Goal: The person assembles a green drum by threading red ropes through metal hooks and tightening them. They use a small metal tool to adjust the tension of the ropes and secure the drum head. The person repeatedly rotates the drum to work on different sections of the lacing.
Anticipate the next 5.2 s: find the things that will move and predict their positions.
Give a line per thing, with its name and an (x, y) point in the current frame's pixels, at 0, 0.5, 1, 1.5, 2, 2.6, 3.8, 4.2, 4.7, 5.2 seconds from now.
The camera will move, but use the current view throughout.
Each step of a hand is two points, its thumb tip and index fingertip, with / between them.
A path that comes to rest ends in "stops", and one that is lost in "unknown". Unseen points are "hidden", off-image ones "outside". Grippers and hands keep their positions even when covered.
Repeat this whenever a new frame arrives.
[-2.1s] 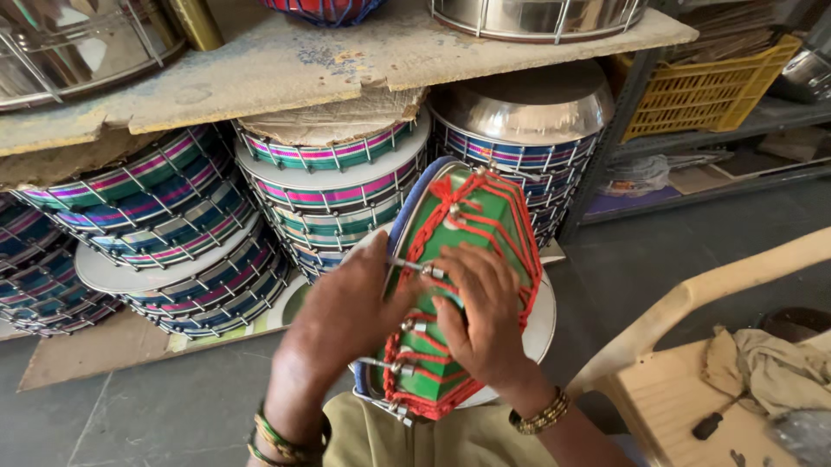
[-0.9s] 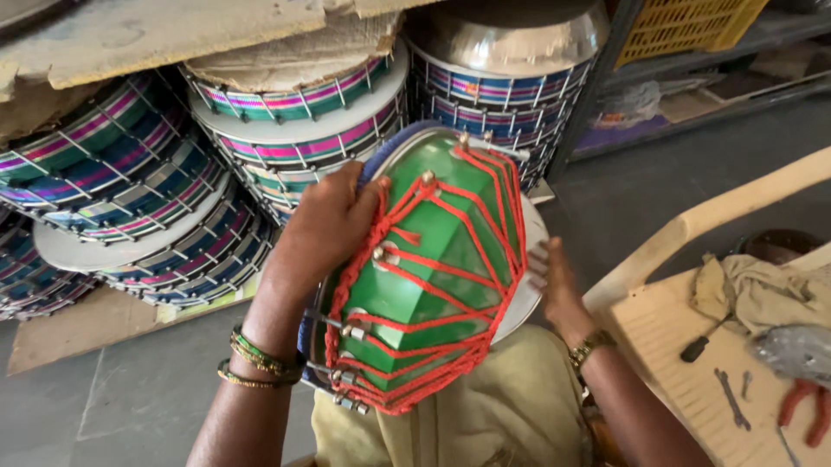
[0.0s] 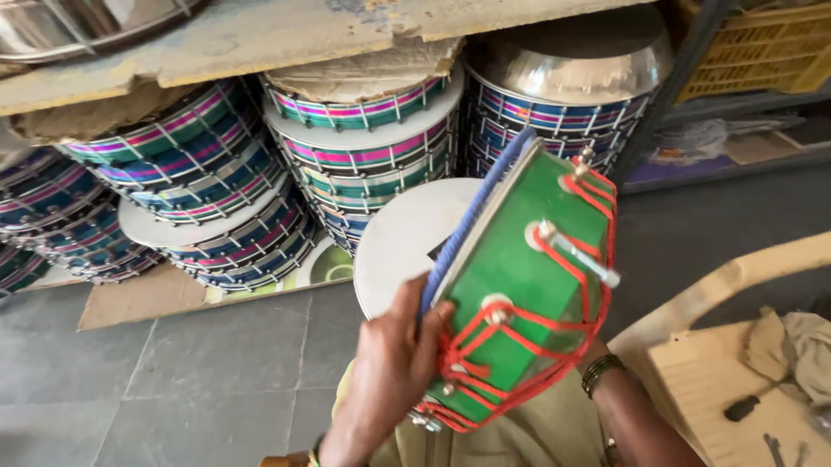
green drum with red rope lacing: (517, 285) (545, 266) (546, 270) (537, 273) (527, 265) (516, 259) (500, 237) (515, 245) (528, 252) (511, 244)
metal hook bolt: outside outside outside outside outside outside outside outside (778, 364) (387, 326)
left hand: (444, 306)/(438, 277) (490, 254)/(469, 191) (512, 245)/(493, 179) (542, 164)/(532, 172) (534, 144)/(522, 163) (479, 268)/(466, 241) (465, 237)/(460, 219) (454, 257)/(445, 242) (466, 288)/(448, 246) (462, 289)/(447, 247)
right hand: (547, 278)/(529, 268) (581, 258)/(564, 249) (580, 278)/(562, 273) (583, 273)/(565, 266) (587, 273)/(571, 265) (594, 261)/(575, 247) outside outside (802, 360)/(824, 332) (501, 275)/(485, 230)

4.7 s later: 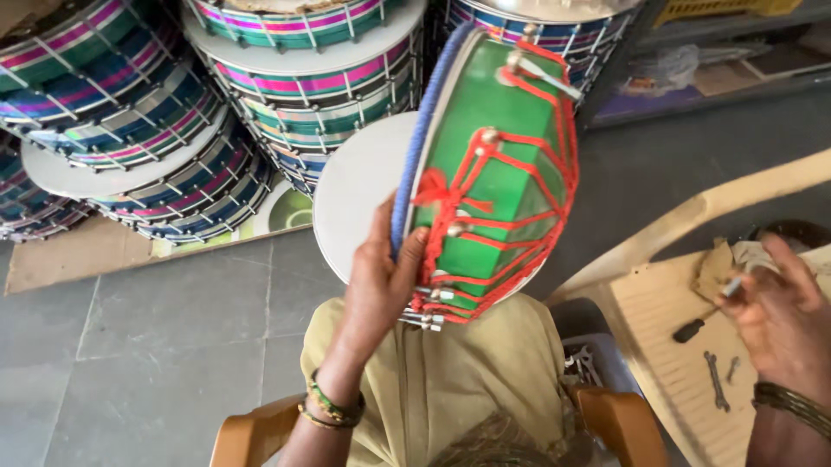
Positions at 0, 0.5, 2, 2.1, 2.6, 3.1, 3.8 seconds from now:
green drum with red rope lacing: (491, 182) (472, 173) (467, 163) (473, 155) (469, 171) (478, 166) (473, 212)
metal hook bolt: (734, 287) hidden outside outside (268, 218) (367, 166) hidden
left hand: (423, 225)/(401, 179) (419, 227)/(400, 180) (422, 238)/(379, 174) (423, 235)/(385, 175) (412, 230)/(382, 176) (412, 211)/(381, 162) (429, 152)/(396, 103)
right hand: (747, 282)/(768, 254) (460, 206)/(440, 153) (420, 215)/(413, 206) (419, 213)/(424, 203) (475, 242)/(490, 199) (452, 215)/(461, 183) (488, 152)/(485, 121)

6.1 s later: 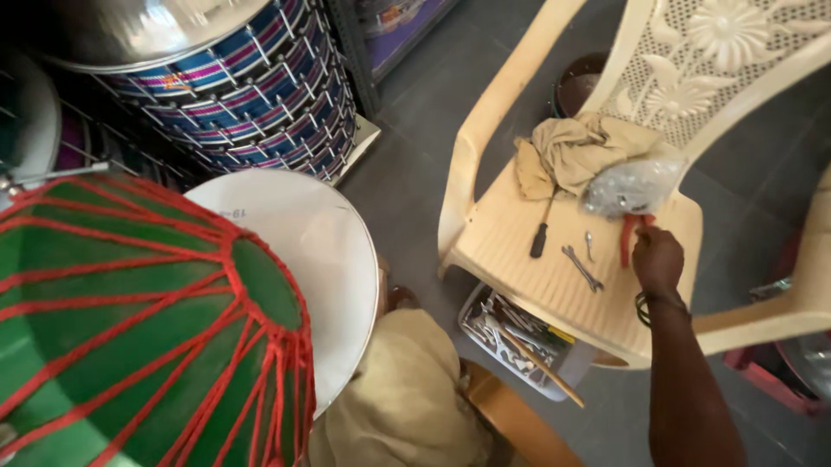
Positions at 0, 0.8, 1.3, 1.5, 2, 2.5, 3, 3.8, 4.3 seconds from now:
green drum with red rope lacing: (143, 331) (106, 387) (86, 437) (74, 466) outside outside outside outside outside
small metal nut: hidden hidden (288, 264) (62, 366) (15, 367) (2, 372) (4, 364) (92, 280) (30, 339)
left hand: (50, 165)/(8, 135) outside outside outside outside outside outside outside outside
right hand: (636, 232)/(638, 230) (548, 187)/(553, 180) (307, 269)/(279, 247) (84, 363)/(38, 357) (34, 370)/outside (18, 379)/outside (7, 367)/outside (88, 275)/(96, 278) (32, 336)/(17, 323)

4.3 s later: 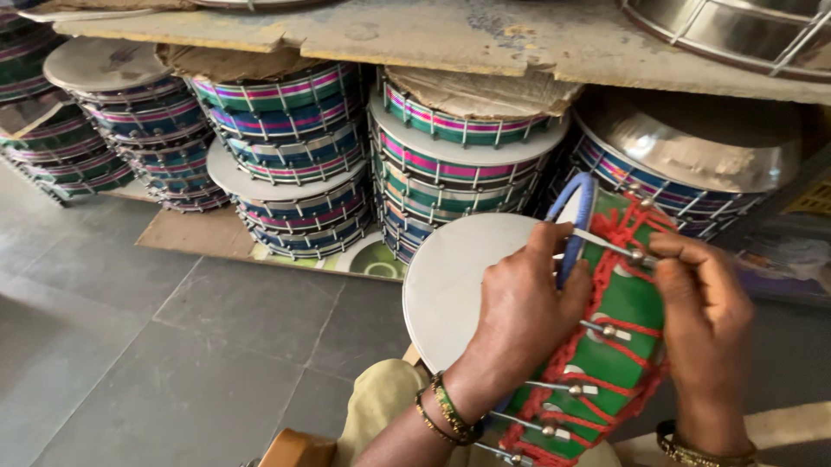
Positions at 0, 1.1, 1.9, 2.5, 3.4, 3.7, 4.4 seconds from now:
green drum with red rope lacing: (597, 331) (595, 328) (593, 318) (598, 321) (604, 327) (610, 321) (618, 311)
metal hook bolt: (606, 244) (597, 246) (617, 235) (610, 236) (636, 247) (636, 244) (634, 231)
small metal nut: (652, 261) (637, 262) (659, 253) (653, 254) (657, 254) (663, 254) (657, 238)
left hand: (585, 264)/(567, 230) (575, 268)/(558, 232) (510, 353)/(511, 324) (522, 354)/(520, 339) (651, 268)/(639, 220) (638, 263)/(637, 223) (627, 252)/(626, 217)
right hand: (664, 263)/(658, 251) (636, 261)/(643, 253) (658, 254)/(660, 243) (652, 254)/(654, 244) (663, 258)/(660, 246) (663, 330)/(686, 303) (573, 373)/(602, 351)

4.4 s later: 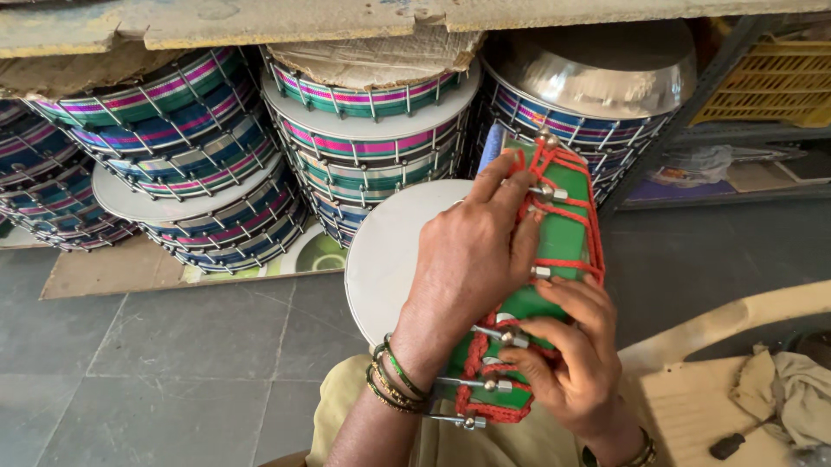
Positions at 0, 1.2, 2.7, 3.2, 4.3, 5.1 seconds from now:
green drum with red rope lacing: (535, 279) (542, 280) (546, 278) (545, 279) (534, 296) (534, 303)
metal hook bolt: (535, 191) (541, 191) (548, 195) (544, 193) (535, 213) (523, 220)
small metal nut: (560, 193) (566, 194) (572, 198) (568, 196) (570, 220) (569, 232)
left hand: (531, 215)/(525, 176) (521, 216)/(531, 180) (526, 217)/(537, 182) (523, 220)/(534, 182) (517, 243)/(509, 171) (502, 239)/(482, 201)
right hand: (503, 351)/(528, 322) (529, 336)/(534, 322) (520, 343)/(534, 331) (521, 343)/(535, 332) (602, 274)/(618, 254) (563, 236)/(575, 225)

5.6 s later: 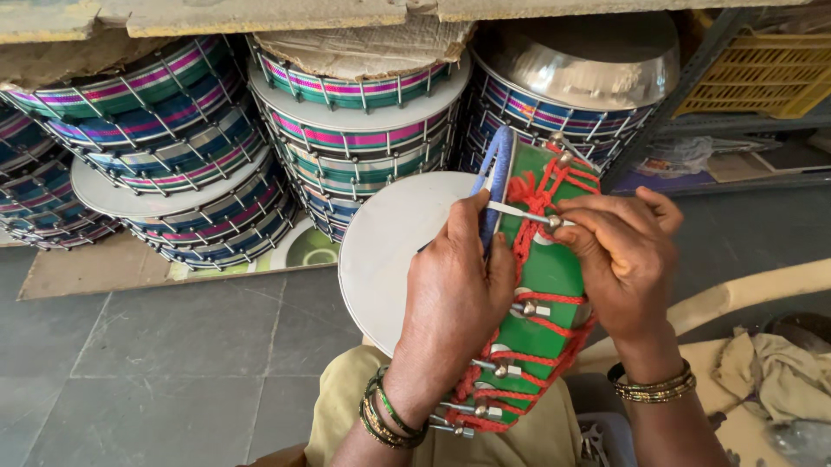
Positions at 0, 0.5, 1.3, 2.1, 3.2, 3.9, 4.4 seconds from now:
green drum with red rope lacing: (530, 288) (532, 284) (534, 287) (517, 311) (440, 322) (508, 294) (507, 316)
metal hook bolt: (522, 214) (524, 212) (522, 211) (508, 235) (357, 330) (396, 442) (424, 451)
small metal nut: (567, 224) (570, 223) (569, 223) (557, 249) (393, 341) (427, 452) (463, 459)
left hand: (502, 238)/(481, 198) (504, 238)/(483, 196) (504, 235)/(483, 192) (475, 201)/(467, 213) (440, 220)/(411, 224) (452, 330)/(437, 299) (458, 326)/(448, 288)
right hand: (556, 226)/(562, 217) (558, 230)/(567, 212) (561, 224)/(568, 216) (553, 255)/(555, 239) (510, 304)/(488, 309) (548, 259)/(522, 258) (547, 266)/(526, 269)

